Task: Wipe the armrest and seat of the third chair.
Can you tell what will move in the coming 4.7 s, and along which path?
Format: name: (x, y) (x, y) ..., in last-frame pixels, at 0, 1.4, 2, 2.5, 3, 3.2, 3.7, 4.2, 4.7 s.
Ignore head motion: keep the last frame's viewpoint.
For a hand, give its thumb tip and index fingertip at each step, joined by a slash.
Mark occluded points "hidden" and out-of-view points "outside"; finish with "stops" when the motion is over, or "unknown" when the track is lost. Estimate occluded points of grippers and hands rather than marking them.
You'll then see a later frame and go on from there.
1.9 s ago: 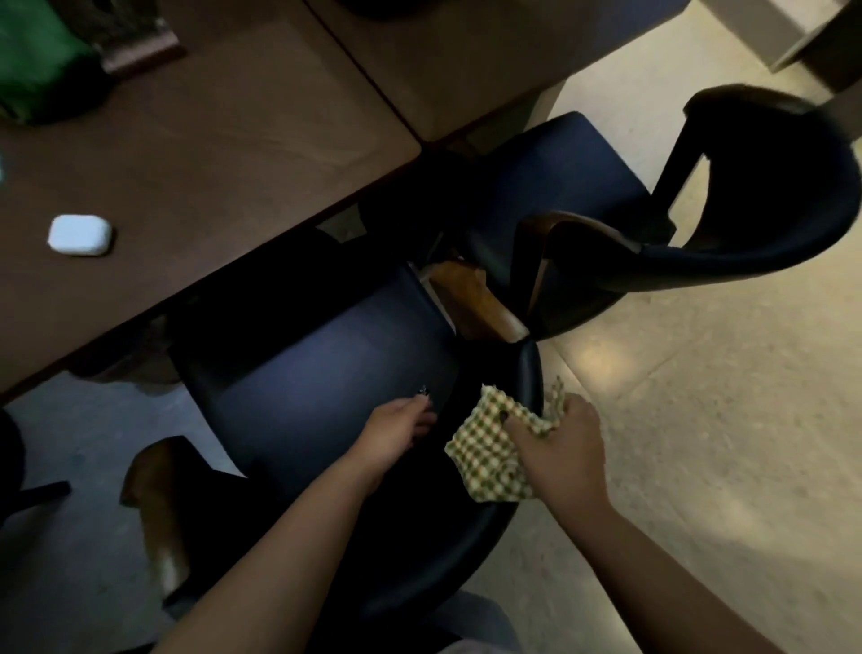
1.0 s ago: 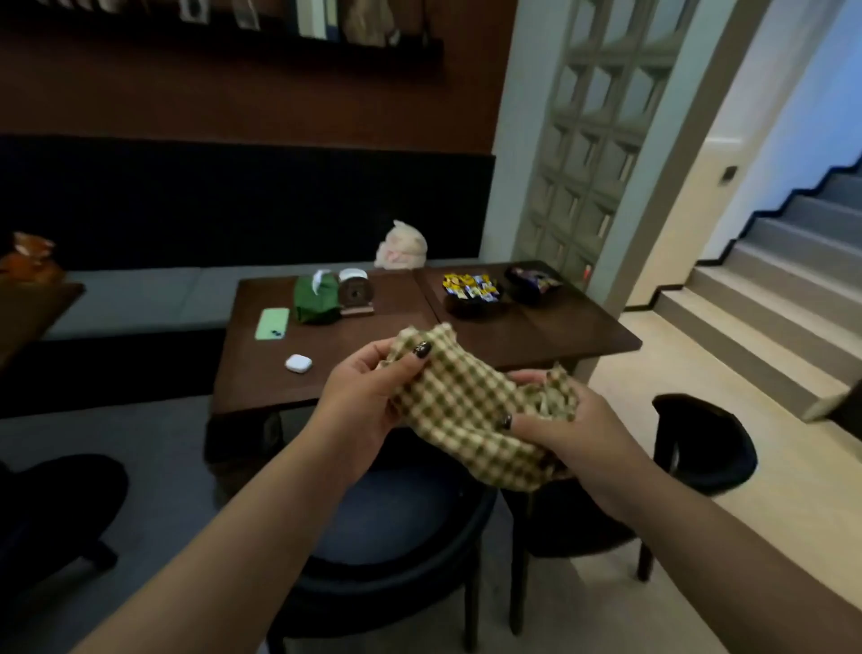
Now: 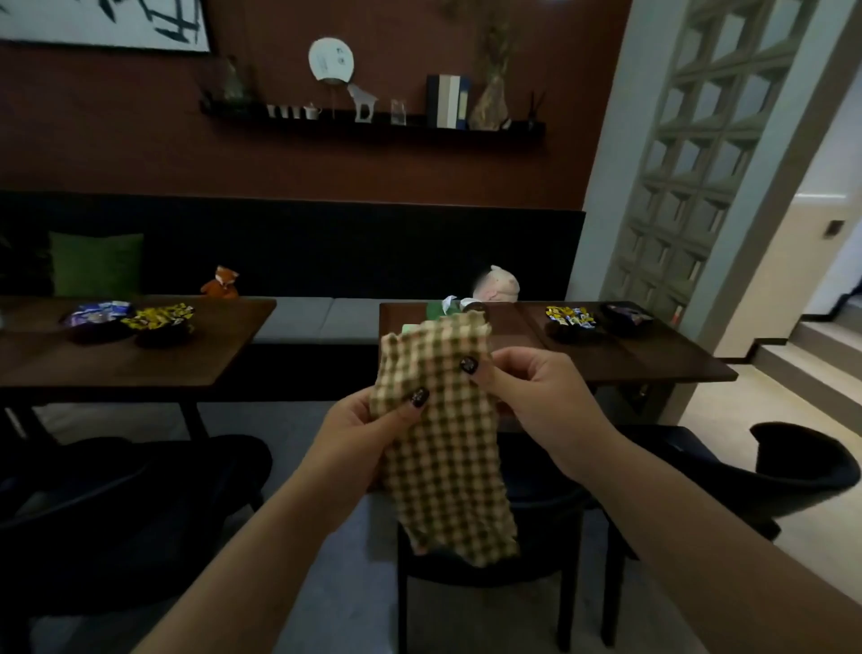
green checkered cloth: (447, 438) (689, 406) (480, 553) (212, 553) (184, 496) (201, 460) (149, 434) (171, 447) (191, 456)
left hand: (420, 404)/(430, 393) (602, 416)/(614, 380) (431, 489)/(437, 490) (168, 520)/(172, 538) (46, 478)/(58, 485) (83, 447)/(92, 450) (108, 456)/(115, 457) (132, 476)/(144, 479) (133, 474)/(143, 473)
right hand: (467, 362)/(463, 377) (743, 397)/(708, 392) (486, 523)/(487, 426) (254, 492)/(242, 499) (200, 454)/(198, 463) (222, 427)/(225, 431) (144, 438)/(147, 435) (124, 469)/(140, 483) (137, 491)/(157, 481)

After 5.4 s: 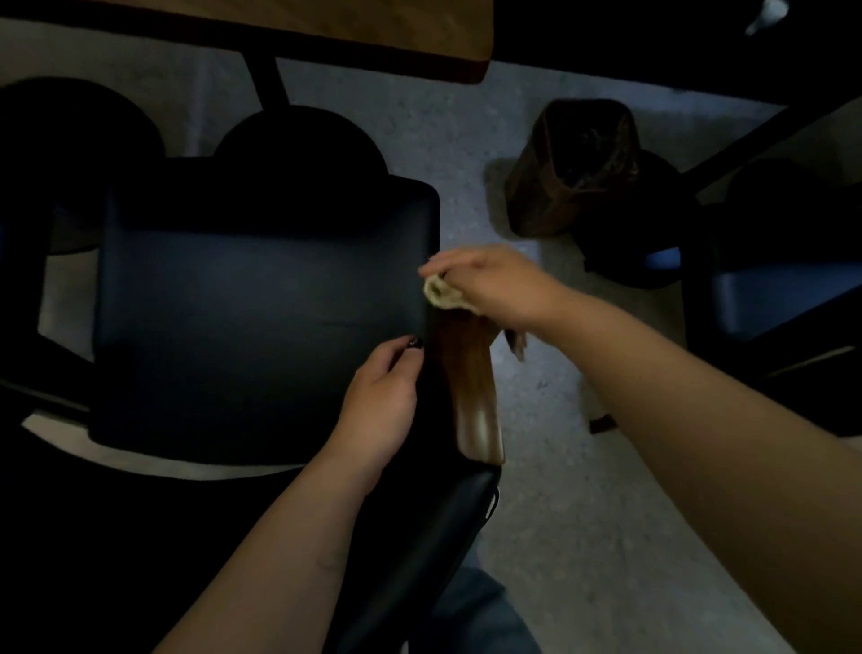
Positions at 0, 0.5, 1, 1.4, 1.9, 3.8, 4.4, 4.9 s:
green checkered cloth: (447, 294) (479, 294) (431, 270) (461, 316) (450, 401) (492, 280) (429, 465) (404, 499)
left hand: (428, 338)/(427, 334) (353, 341)/(380, 348) (437, 336)/(447, 325) (479, 342)/(467, 308) (421, 361)/(444, 378) (445, 282)/(439, 262) (370, 441)/(379, 430) outside/(251, 630)
right hand: (441, 272)/(417, 283) (408, 393)/(435, 399) (416, 259)/(439, 286) (474, 304)/(442, 283) (433, 383)/(418, 351) (473, 275)/(454, 273) (419, 436)/(451, 462) (389, 492)/(412, 492)

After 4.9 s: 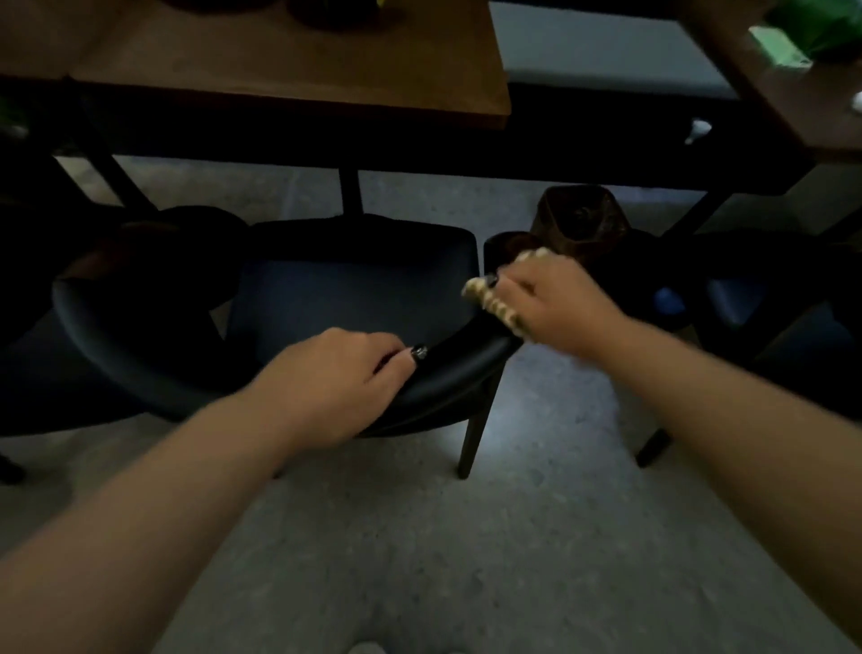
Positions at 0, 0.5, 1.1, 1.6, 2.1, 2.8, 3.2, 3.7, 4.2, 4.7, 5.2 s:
green checkered cloth: (496, 302) (482, 330) (415, 364) (406, 359) (327, 355) (148, 285) (158, 216) (205, 252) (140, 225) (224, 303) (214, 313)
left hand: (421, 347)/(410, 365) (253, 366)/(298, 358) (268, 366)/(292, 354) (263, 358)/(289, 351) (242, 326)/(274, 305) (4, 207)/(96, 241) (81, 215)/(128, 234) (159, 223)/(167, 218) (104, 242)/(145, 260) (154, 237)/(137, 250) (123, 235)/(142, 247)
right hand: (488, 285)/(499, 308) (460, 311)/(454, 313) (402, 345)/(380, 337) (419, 329)/(426, 367) (300, 352)/(311, 369) (51, 274)/(88, 261) (169, 192)/(187, 224) (196, 253)/(174, 261) (144, 217)/(152, 231) (221, 290)/(210, 315) (206, 312)/(203, 335)

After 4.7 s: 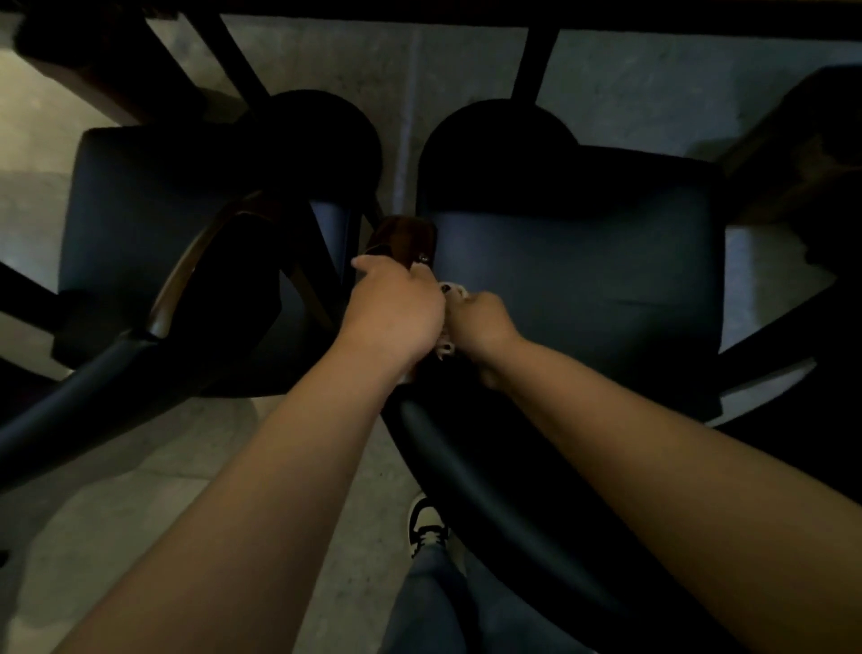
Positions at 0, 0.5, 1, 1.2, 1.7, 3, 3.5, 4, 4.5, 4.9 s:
green checkered cloth: (451, 310) (453, 333) (450, 375) (467, 443) (551, 466) outside (733, 392) (726, 441) (702, 467) (675, 412)
left hand: (413, 260)/(374, 260) (404, 282)/(407, 281) (395, 290)/(403, 290) (381, 296)/(407, 308) (389, 357)/(376, 353) (457, 358)/(375, 296) (476, 345)/(457, 289) (489, 360)/(472, 321) stops
right hand: (448, 293)/(435, 323) (444, 332)/(441, 359) (449, 375)/(463, 427) (461, 374)/(460, 446) (577, 484)/(555, 479) outside/(852, 435) (737, 389)/(747, 383) (754, 431)/(724, 433) (743, 455)/(702, 451) (694, 412)/(686, 406)

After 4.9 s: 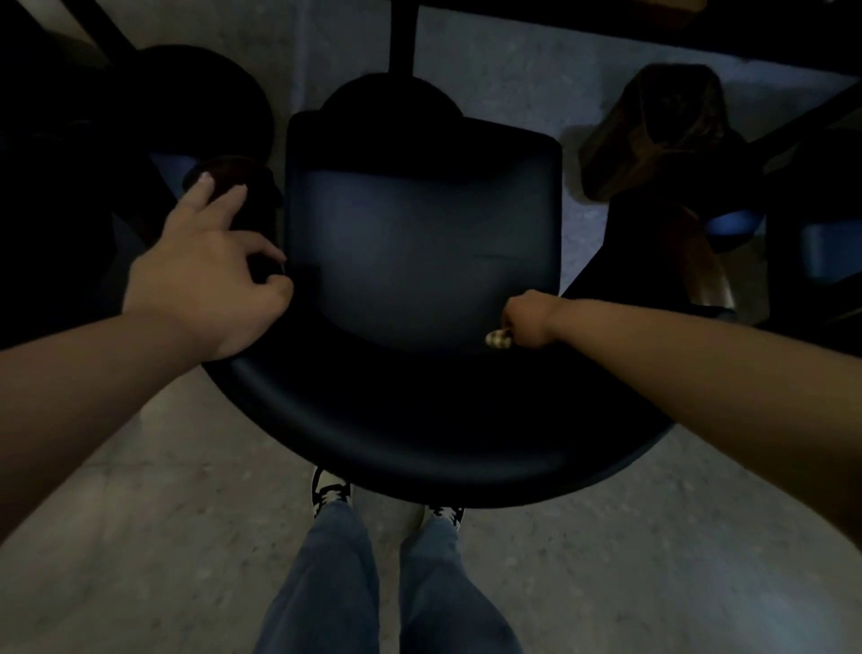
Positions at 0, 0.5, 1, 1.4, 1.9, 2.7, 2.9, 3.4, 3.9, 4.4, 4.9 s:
green checkered cloth: (500, 338) (450, 407) (439, 352) (337, 323) (325, 324) (388, 324) (383, 341) (273, 330) (285, 303) (285, 308) (303, 306)
left hand: (288, 273)/(288, 250) (293, 274)/(288, 250) (283, 267)/(284, 241) (258, 254)/(277, 205) (265, 246)/(278, 210) (266, 237)/(288, 234) (267, 241)/(288, 239) (268, 241)/(287, 239) (271, 245)/(283, 239) (259, 229)/(288, 233) (272, 232)/(286, 240)
right hand: (511, 336)/(510, 333) (476, 412)/(441, 400) (451, 346)/(456, 350) (293, 277)/(287, 280) (348, 320)/(315, 304) (391, 308)/(373, 316) (385, 336)/(402, 349) (291, 336)/(263, 322) (295, 315)/(293, 327) (299, 317)/(279, 318) (314, 314)/(313, 345)

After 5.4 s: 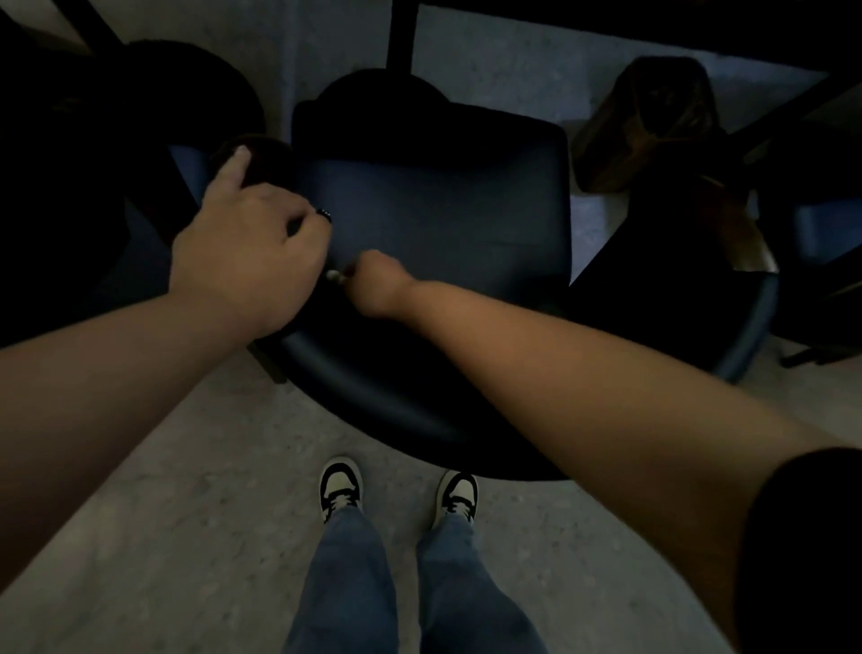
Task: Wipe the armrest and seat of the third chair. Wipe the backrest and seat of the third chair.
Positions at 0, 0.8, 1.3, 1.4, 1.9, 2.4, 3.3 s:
green checkered cloth: (337, 278) (406, 331) (331, 314) (335, 308) (330, 326) (315, 359) (285, 287)
left hand: (318, 213)/(319, 209) (318, 219)/(316, 208) (316, 223)/(326, 211) (317, 214)/(327, 207) (347, 252)/(322, 261) (309, 233)/(321, 212) (253, 175)/(254, 243)
right hand: (335, 281)/(352, 306) (425, 333)/(406, 340) (352, 317)/(335, 305) (357, 300)/(337, 298) (329, 332)/(320, 326) (312, 379)/(283, 326) (255, 320)/(251, 283)

